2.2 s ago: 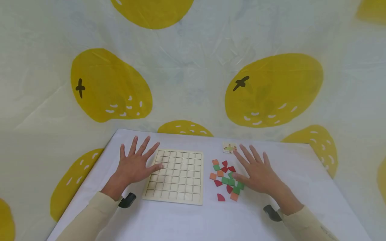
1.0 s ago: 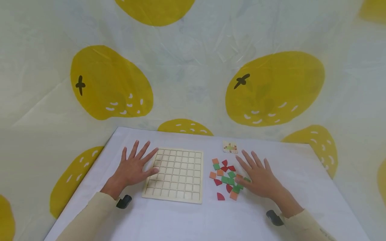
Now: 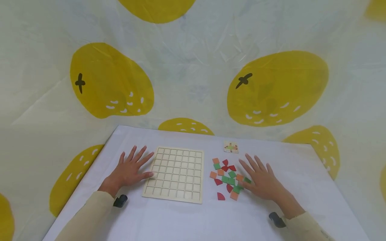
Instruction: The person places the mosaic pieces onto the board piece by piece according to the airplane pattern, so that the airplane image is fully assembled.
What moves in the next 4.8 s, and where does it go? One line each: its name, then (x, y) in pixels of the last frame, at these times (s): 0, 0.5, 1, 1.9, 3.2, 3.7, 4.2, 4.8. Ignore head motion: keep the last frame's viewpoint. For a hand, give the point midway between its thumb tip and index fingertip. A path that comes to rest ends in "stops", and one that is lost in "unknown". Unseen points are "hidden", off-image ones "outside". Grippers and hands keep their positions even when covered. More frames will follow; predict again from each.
right hand: (244, 173) (245, 173) (245, 175) (246, 177) (245, 179) (242, 174) (236, 171) (227, 169)

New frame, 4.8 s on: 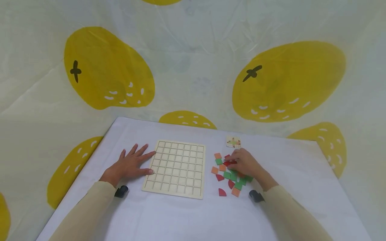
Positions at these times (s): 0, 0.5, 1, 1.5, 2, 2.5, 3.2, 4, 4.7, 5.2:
red quarter-circle mosaic piece: (227, 163) (227, 163) (227, 163) (226, 164) (226, 164) (225, 164) (224, 163) (215, 165) (209, 166) (205, 165)
right hand: (230, 164) (230, 164) (229, 164) (228, 164) (228, 166) (227, 167) (226, 166) (217, 168) (211, 169) (208, 168)

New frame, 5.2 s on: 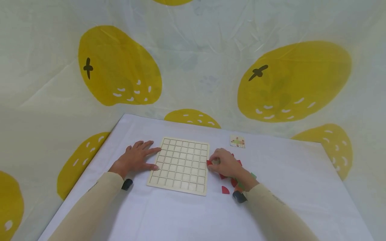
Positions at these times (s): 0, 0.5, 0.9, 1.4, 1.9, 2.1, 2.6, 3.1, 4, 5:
red quarter-circle mosaic piece: (209, 163) (206, 162) (205, 161) stops
right hand: (211, 165) (208, 164) (207, 164) (205, 163) (206, 161) (205, 161) (206, 160) (206, 160) (206, 160) (226, 159)

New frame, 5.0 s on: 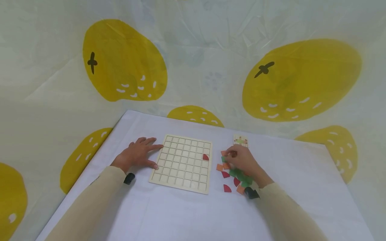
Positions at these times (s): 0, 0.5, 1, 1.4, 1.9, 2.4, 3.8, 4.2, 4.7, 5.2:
orange square mosaic piece: (248, 172) (248, 172) (248, 172) (248, 172) (248, 172) (246, 169) (240, 165) (237, 165) (232, 165) (228, 165)
right hand: (229, 157) (240, 160) (249, 164) (253, 169) (251, 171) (250, 167) (245, 168) (242, 167) (238, 167) (232, 167)

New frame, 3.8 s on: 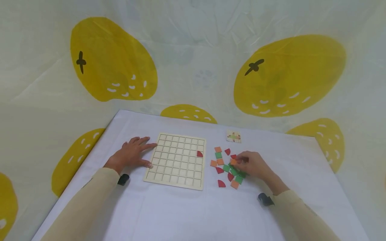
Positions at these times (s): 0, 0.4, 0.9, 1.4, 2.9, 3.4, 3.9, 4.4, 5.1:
orange square mosaic piece: (233, 161) (230, 161) (226, 161) (221, 162) (206, 161) (203, 161) (200, 161) stops
right hand: (238, 164) (235, 163) (231, 163) (225, 164) (209, 163) (206, 162) (204, 162) stops

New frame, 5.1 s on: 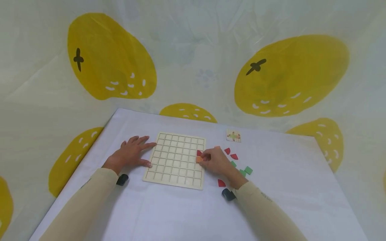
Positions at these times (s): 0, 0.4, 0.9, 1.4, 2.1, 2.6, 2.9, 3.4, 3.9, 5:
right hand: (203, 161) (203, 161) (203, 161) (208, 159) (222, 163) (232, 164) (235, 165) (240, 172) (239, 183) (236, 187)

